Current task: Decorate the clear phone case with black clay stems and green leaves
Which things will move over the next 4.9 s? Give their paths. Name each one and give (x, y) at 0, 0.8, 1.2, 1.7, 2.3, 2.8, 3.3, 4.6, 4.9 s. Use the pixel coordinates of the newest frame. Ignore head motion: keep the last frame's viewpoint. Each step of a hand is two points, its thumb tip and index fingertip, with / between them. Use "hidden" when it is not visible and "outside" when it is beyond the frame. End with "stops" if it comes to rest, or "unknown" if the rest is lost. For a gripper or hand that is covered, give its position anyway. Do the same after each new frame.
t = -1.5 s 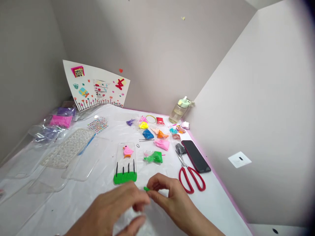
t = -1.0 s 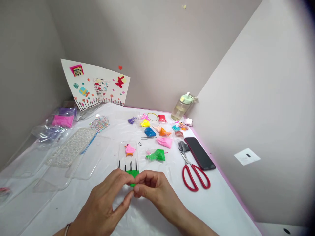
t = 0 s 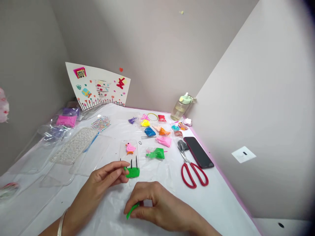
green clay strip: (132, 210) (152, 192) (149, 195) stops
small green clay piece: (125, 169) (128, 178) (129, 182) (131, 182) (135, 185) (134, 188) (134, 188) stops
left hand: (123, 168)/(128, 165) (125, 169)/(123, 185) (134, 182)/(133, 179) (134, 183)/(135, 183) (133, 181)/(125, 203) (136, 185)/(130, 198) (135, 185)/(132, 193) (136, 185)/(132, 194) (134, 177)/(125, 202)
right hand: (129, 218)/(121, 219) (143, 198)/(139, 198) (140, 186)/(137, 186) (131, 195)/(130, 182) (135, 188)/(131, 184) (134, 190)/(128, 180) (135, 189)/(130, 182) (135, 190)/(129, 182) (135, 191)/(132, 186)

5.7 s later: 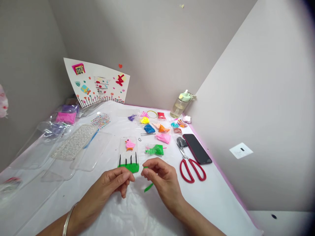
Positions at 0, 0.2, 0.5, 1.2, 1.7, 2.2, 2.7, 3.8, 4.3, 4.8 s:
small green clay piece: (145, 167) (145, 169) (145, 168) hidden hidden (135, 179) stops
left hand: (131, 171)/(133, 183) (131, 171)/(133, 184) (131, 171)/(133, 184) (131, 171)/(133, 185) (131, 171)/(133, 184) (134, 178)/(134, 183) stops
right hand: (143, 170)/(143, 171) (142, 172)/(142, 171) (143, 170)/(143, 169) (142, 171)/(143, 176) (141, 172)/(142, 178) (136, 180)/(132, 176) (135, 182)/(130, 178) (135, 180)/(132, 176) stops

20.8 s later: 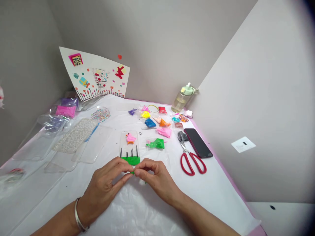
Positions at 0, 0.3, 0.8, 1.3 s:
right hand: (135, 170)/(134, 177) (134, 172)/(133, 173) (135, 172)/(135, 172) (134, 172)/(134, 170)

